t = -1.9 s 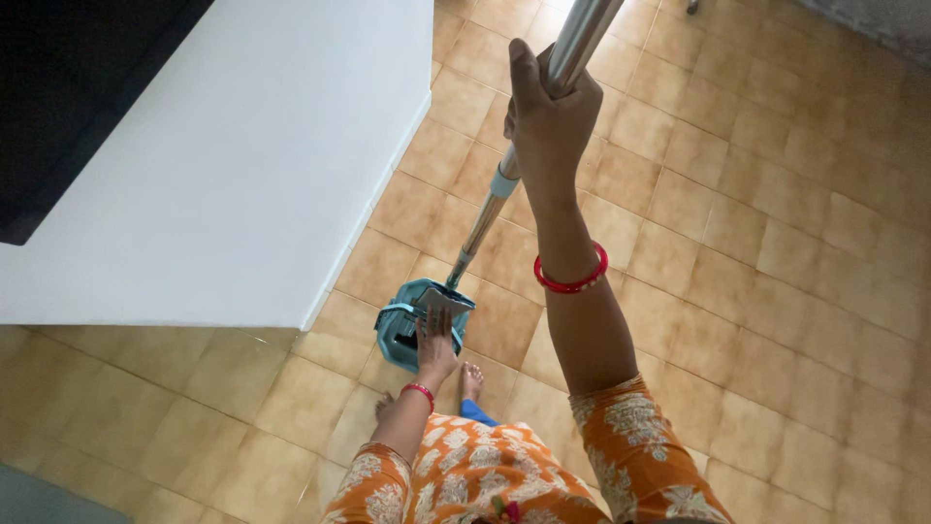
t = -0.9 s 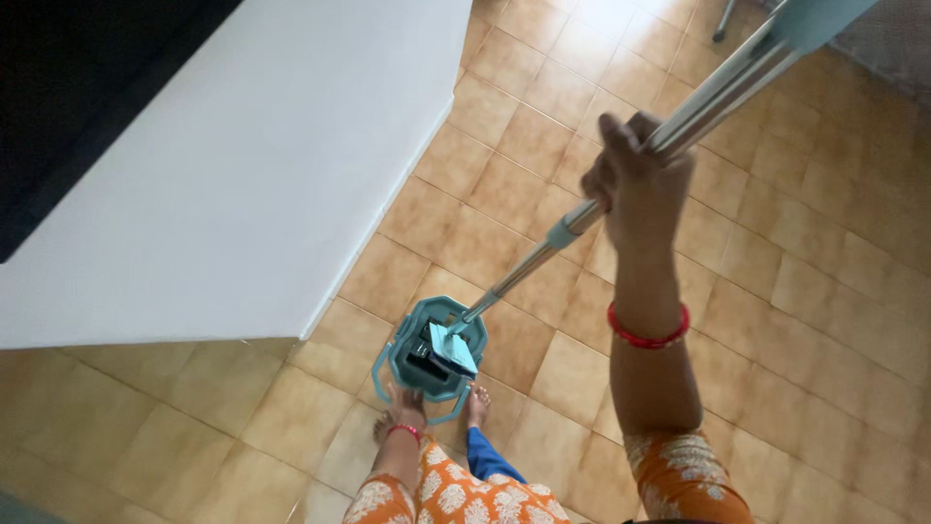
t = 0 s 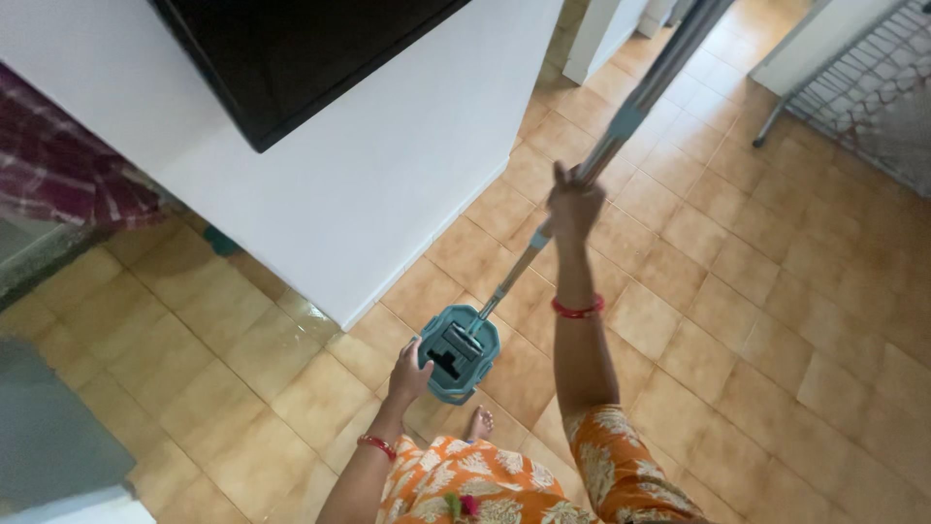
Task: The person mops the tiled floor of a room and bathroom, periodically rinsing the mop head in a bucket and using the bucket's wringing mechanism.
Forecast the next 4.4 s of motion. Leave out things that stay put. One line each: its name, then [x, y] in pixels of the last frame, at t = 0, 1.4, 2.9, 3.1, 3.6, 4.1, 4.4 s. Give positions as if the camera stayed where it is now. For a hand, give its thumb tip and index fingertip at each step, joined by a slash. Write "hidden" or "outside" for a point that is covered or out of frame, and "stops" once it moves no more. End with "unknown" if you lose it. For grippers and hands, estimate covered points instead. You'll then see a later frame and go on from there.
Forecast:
flat mop with steel pole and teal head: [541, 237] outside outside outside outside outside outside
left hand: [434, 358]/[419, 331] outside [182, 503]/[158, 498] [216, 492]/[163, 514] [240, 507]/outside [244, 511]/outside outside
right hand: [555, 165]/[563, 179] outside/[127, 518] [190, 500]/[179, 505] [204, 492]/[192, 494] [210, 501]/[189, 509] [195, 512]/[187, 514] outside

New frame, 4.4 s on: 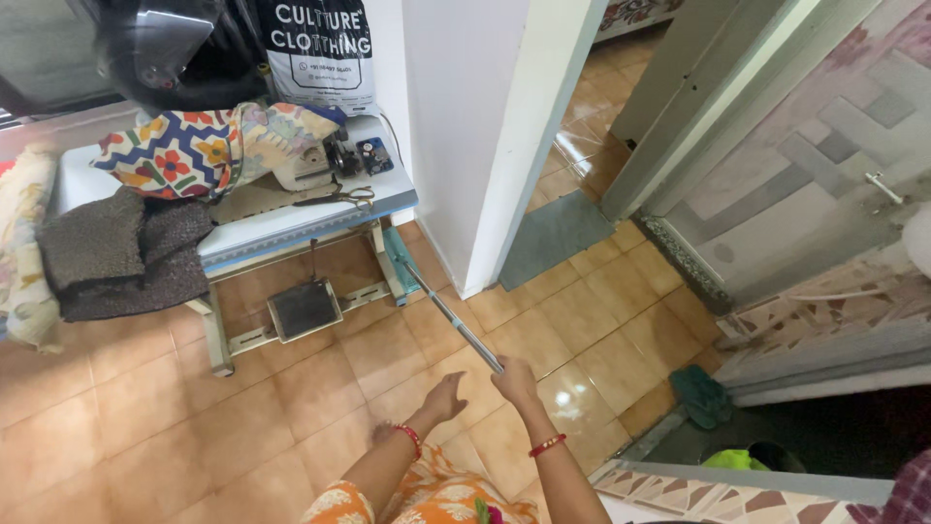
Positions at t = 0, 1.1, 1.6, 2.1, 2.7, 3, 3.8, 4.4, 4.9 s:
flat mop with steel pole and teal head: [448, 314] [387, 326] [382, 361] [384, 355] [407, 337] [399, 398] [365, 428] outside [191, 471]
left hand: [470, 399]/[466, 365] [421, 395]/[421, 373] [409, 434]/[412, 412] [406, 436]/[411, 407] [446, 425]/[445, 394] [417, 507]/[427, 470] outside outside outside
right hand: [497, 376]/[498, 362] [418, 399]/[412, 387] [400, 443]/[402, 425] [399, 440]/[400, 416] [440, 438]/[437, 410] [419, 518]/[422, 488] outside/[364, 510] outside outside

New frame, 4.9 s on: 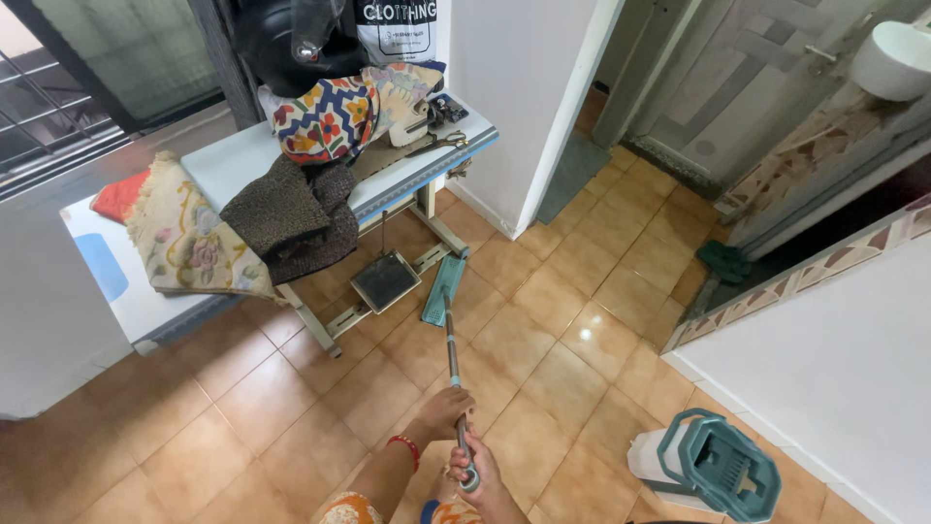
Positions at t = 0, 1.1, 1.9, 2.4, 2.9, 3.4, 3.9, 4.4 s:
flat mop with steel pole and teal head: [452, 357] [383, 374] [338, 343] [228, 430] [175, 517] outside outside outside
left hand: [469, 426]/[471, 412] [384, 479]/[380, 463] [356, 419]/[361, 411] [251, 505]/[262, 495] outside outside outside outside
right hand: [465, 428]/[464, 424] [365, 497]/[378, 473] [312, 413]/[327, 413] outside outside outside outside outside

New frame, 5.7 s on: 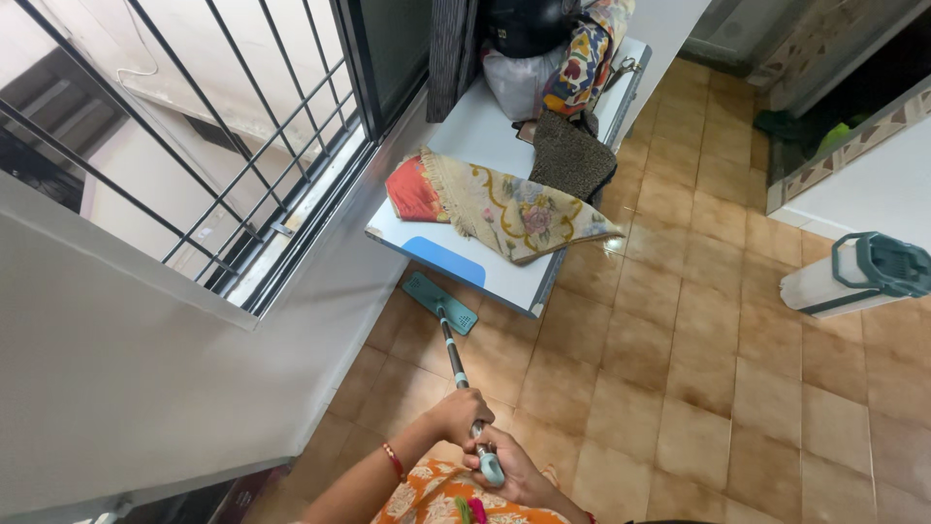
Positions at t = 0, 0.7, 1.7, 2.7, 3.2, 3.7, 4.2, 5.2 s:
flat mop with steel pole and teal head: [454, 357] [398, 311] [338, 245] [338, 183] [341, 136] [329, 132] [375, 140] [351, 116]
white sewing machine table with blue edge: [516, 167] [516, 167] [514, 169] [517, 162] [510, 156] [482, 138] stops
left hand: [479, 439]/[474, 426] [398, 398]/[406, 391] [334, 249]/[339, 250] [323, 187]/[325, 190] [350, 128]/[356, 129] [355, 192]/[356, 188] [369, 193]/[379, 174] [344, 162]/[346, 140]
right hand: [479, 438]/[479, 436] [398, 391]/[394, 398] [378, 250]/[366, 218] [381, 248]/[366, 228] [373, 240]/[372, 231] [316, 145]/[313, 148] [342, 188]/[351, 183] [317, 115]/[319, 128]

